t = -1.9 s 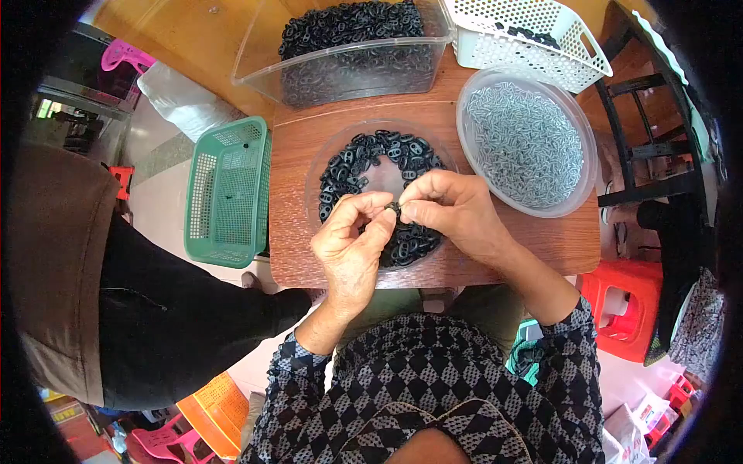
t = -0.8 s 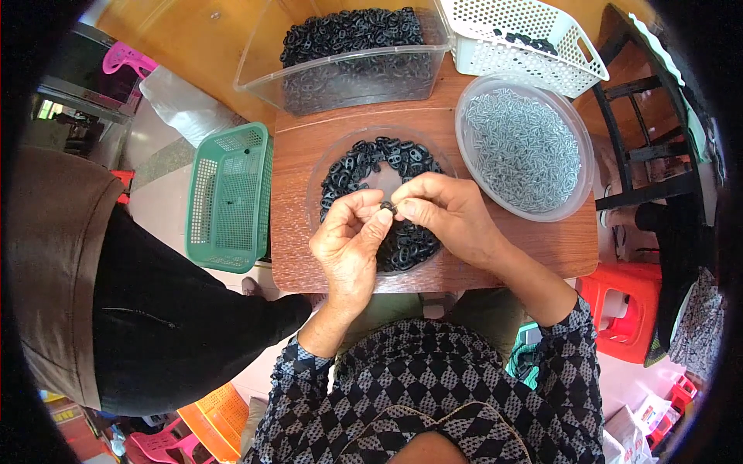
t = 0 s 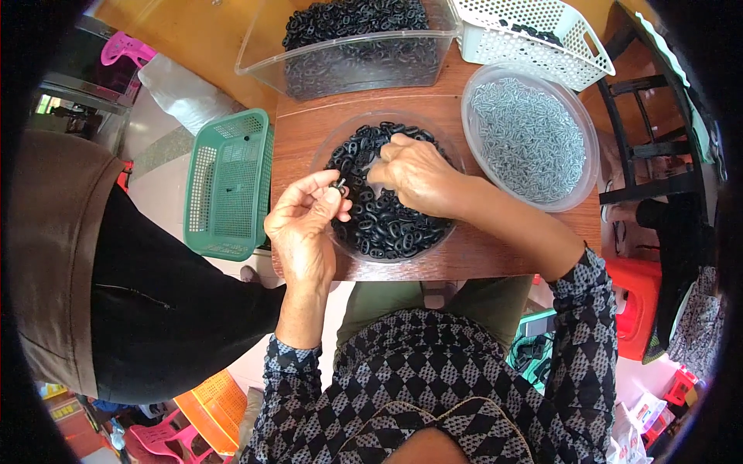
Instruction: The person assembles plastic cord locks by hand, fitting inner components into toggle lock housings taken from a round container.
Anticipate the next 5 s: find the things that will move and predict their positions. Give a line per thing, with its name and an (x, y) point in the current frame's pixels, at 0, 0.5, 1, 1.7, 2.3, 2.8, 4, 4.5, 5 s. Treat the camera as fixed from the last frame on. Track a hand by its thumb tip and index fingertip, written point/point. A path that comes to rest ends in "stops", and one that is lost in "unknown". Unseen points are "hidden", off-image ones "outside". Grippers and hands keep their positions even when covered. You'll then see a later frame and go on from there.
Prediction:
small black plastic inner lock piece: (340, 190) (343, 194) (370, 191) (387, 198) (393, 204) (389, 205) (391, 201) stops
small silver metal spring clip: (342, 182) (345, 188) (376, 185) (389, 191) (395, 198) hidden hidden hidden hidden
black oval cord lock housing: hidden hidden (386, 199) (402, 181) (396, 185) (391, 190) (393, 196) (397, 195) (398, 198)
left hand: (335, 191)/(330, 175) (338, 196)/(332, 181) (369, 194)/(363, 178) (379, 199)/(372, 183) (388, 208)/(378, 193) (382, 208)/(373, 191) (383, 203)/(372, 186) (392, 208)/(384, 181) (393, 213)/(383, 191)
right hand: (390, 183)/(384, 185) (382, 206)/(383, 197) (389, 216)/(404, 208) (413, 180)/(404, 174) (407, 182)/(402, 182) (401, 187)/(398, 185) (401, 215)/(398, 190) (404, 217)/(402, 187) (405, 214)/(407, 188)

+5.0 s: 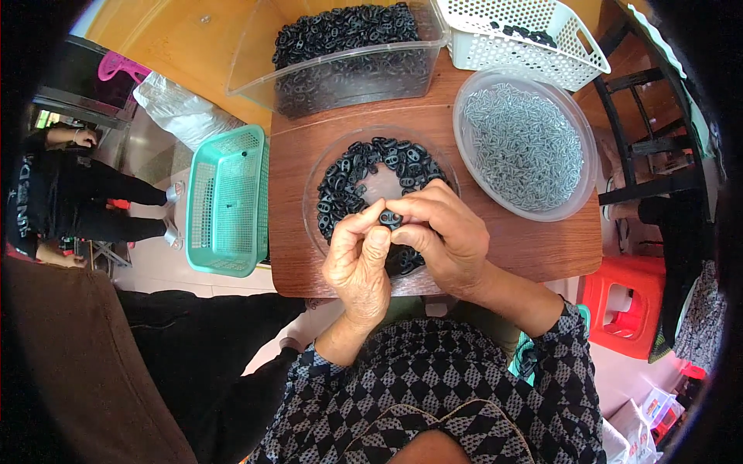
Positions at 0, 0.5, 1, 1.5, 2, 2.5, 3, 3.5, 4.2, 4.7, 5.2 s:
black oval cord lock housing: (390, 218) (387, 226) (444, 170) (554, 7) hidden hidden hidden hidden hidden hidden hidden
black oval cord lock housing: hidden hidden hidden hidden hidden hidden hidden (392, 207) (401, 223) (407, 227) (408, 233)
left hand: (385, 233)/(375, 210) (381, 239)/(375, 215) (330, 208)/(326, 192) (372, 197)/(374, 189) (377, 198)/(377, 190) (402, 206)/(401, 192) (401, 210)/(402, 199) (384, 206)/(387, 191) (393, 225)/(385, 206) (349, 199)/(352, 186) (369, 190)/(370, 185)
right hand: (397, 234)/(398, 208) (393, 240)/(394, 213) (455, 182)/(453, 157) (560, 12)/outside (521, 64)/(515, 51) (503, 126)/(498, 116) (482, 168)/(480, 157) (428, 215)/(422, 202) (409, 234)/(407, 220) (419, 228)/(411, 222) (416, 237)/(409, 228)

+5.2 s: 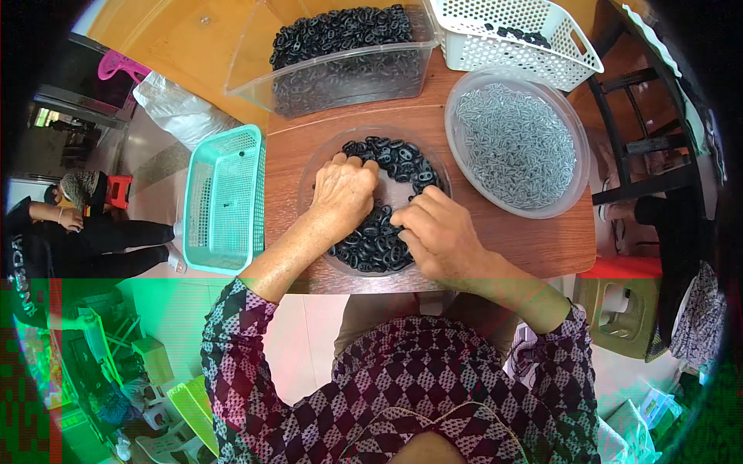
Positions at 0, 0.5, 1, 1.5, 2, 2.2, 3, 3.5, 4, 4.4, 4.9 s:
black oval cord lock housing: (401, 229) (411, 217) (413, 210) (411, 206) (405, 203) (398, 216) (391, 204) (387, 197) stops
small black plastic inner lock piece: hidden hidden hidden hidden (390, 206) (369, 201) (390, 200) (376, 205) (380, 213) (385, 215) (392, 210)
left hand: (363, 187)/(364, 183) (353, 207)/(361, 196) (377, 198)/(378, 189) (377, 207)/(382, 197) (386, 214)/(381, 202) (368, 205)/(361, 191) (386, 207)/(382, 196) (367, 205)/(373, 199) (370, 208)/(377, 207) (375, 209)/(380, 210) (381, 207)/(385, 206)
right hand: (409, 233)/(401, 223) (421, 220)/(415, 212) (426, 216)/(422, 206) (425, 214)/(421, 204) (419, 209)/(415, 200) (408, 216)/(403, 209) (396, 211)/(407, 213) (451, 163)/(453, 160) (483, 129)/(483, 129) (465, 141)/(468, 139) (473, 127)/(478, 128)

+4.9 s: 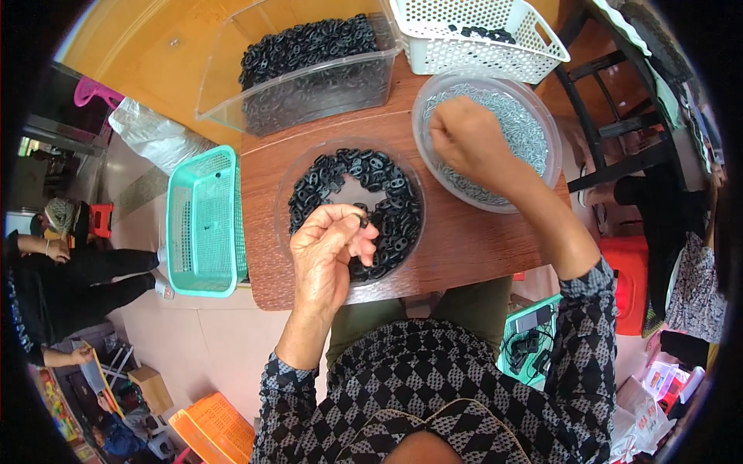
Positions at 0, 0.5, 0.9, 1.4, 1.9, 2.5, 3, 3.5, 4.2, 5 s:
small black plastic inner lock piece: (362, 220) (361, 224) (357, 223) (356, 226) (366, 227) (362, 234) (362, 236) (365, 239) (344, 216) (309, 222)
small silver metal spring clip: hidden hidden (367, 223) (365, 222) (372, 225) (368, 228) (367, 229) hidden hidden (312, 217)
left hand: (352, 218)/(356, 217) (349, 221)/(356, 219) (346, 219)/(351, 220) (344, 223)/(351, 221) (355, 229)/(359, 218) (359, 239)/(358, 224) (359, 241)/(359, 227) (364, 243)/(362, 230) (342, 222)/(343, 212) (305, 226)/(303, 211)
right hand: (436, 130)/(441, 130) (378, 227)/(388, 222) (382, 226)/(390, 224) (383, 224)/(385, 224) (379, 232)/(375, 223) (377, 234)/(370, 217) (375, 236)/(368, 219) (371, 241)/(366, 225) (354, 219)/(359, 218) (359, 207)/(352, 200)

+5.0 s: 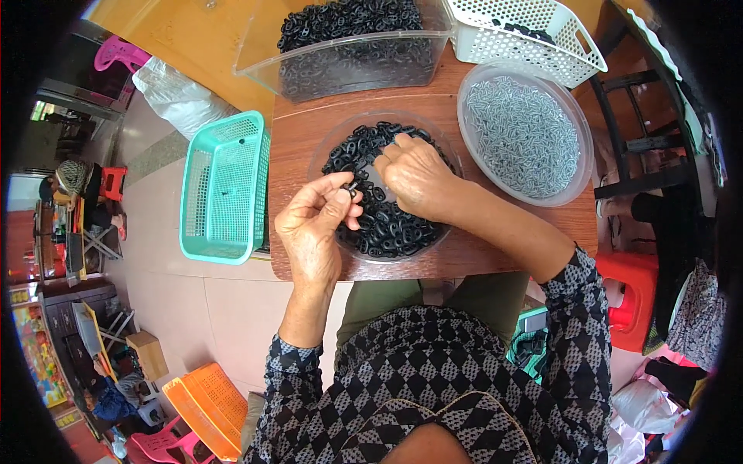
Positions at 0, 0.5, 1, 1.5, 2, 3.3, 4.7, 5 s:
black oval cord lock housing: hidden (397, 182) (409, 184) (413, 190) (413, 183) (402, 191) stops
small black plastic inner lock piece: (349, 189) (373, 189) (391, 195) (397, 197) (398, 199) (397, 198) (401, 198) (403, 199)
small silver metal spring clip: (354, 184) (379, 186) (397, 190) (403, 193) (406, 194) hidden hidden hidden
left hand: (346, 192)/(344, 177) (370, 191)/(370, 177) (388, 198)/(388, 183) (394, 198)/(394, 185) (393, 200)/(392, 190) (393, 200)/(392, 189) (393, 200)/(384, 181) (398, 200)/(395, 179)
right hand: (396, 183)/(391, 175) (406, 189)/(396, 175) (413, 191)/(407, 187) (417, 192)/(411, 182) (421, 181)/(412, 175) (415, 194)/(410, 186) (413, 208)/(412, 181) (417, 209)/(415, 185)

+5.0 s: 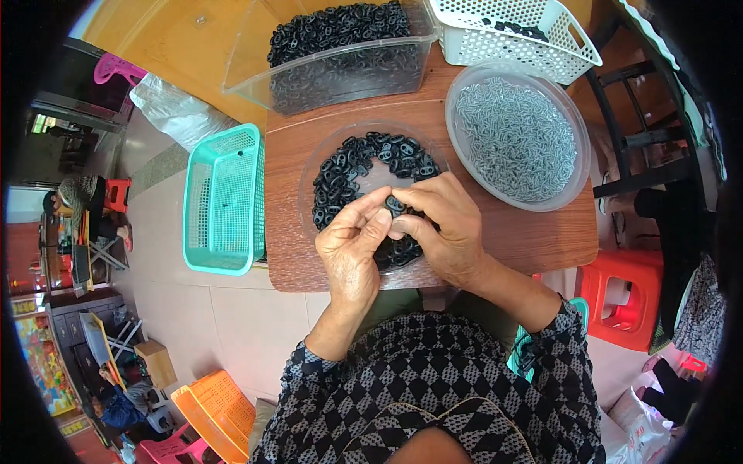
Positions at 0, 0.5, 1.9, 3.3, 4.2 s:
black oval cord lock housing: (395, 205) (390, 208) (392, 222) (499, 59) hidden
small black plastic inner lock piece: (391, 211) (389, 216) (390, 226) hidden hidden
left hand: (386, 213)/(383, 191) (383, 221)/(378, 196) (383, 235)/(376, 210) (326, 198)/(320, 182) (357, 196)/(365, 190)
right hand: (406, 221)/(402, 197) (402, 228)/(396, 199) (399, 238)/(399, 210) (511, 80)/(504, 59) (491, 132)/(490, 124)

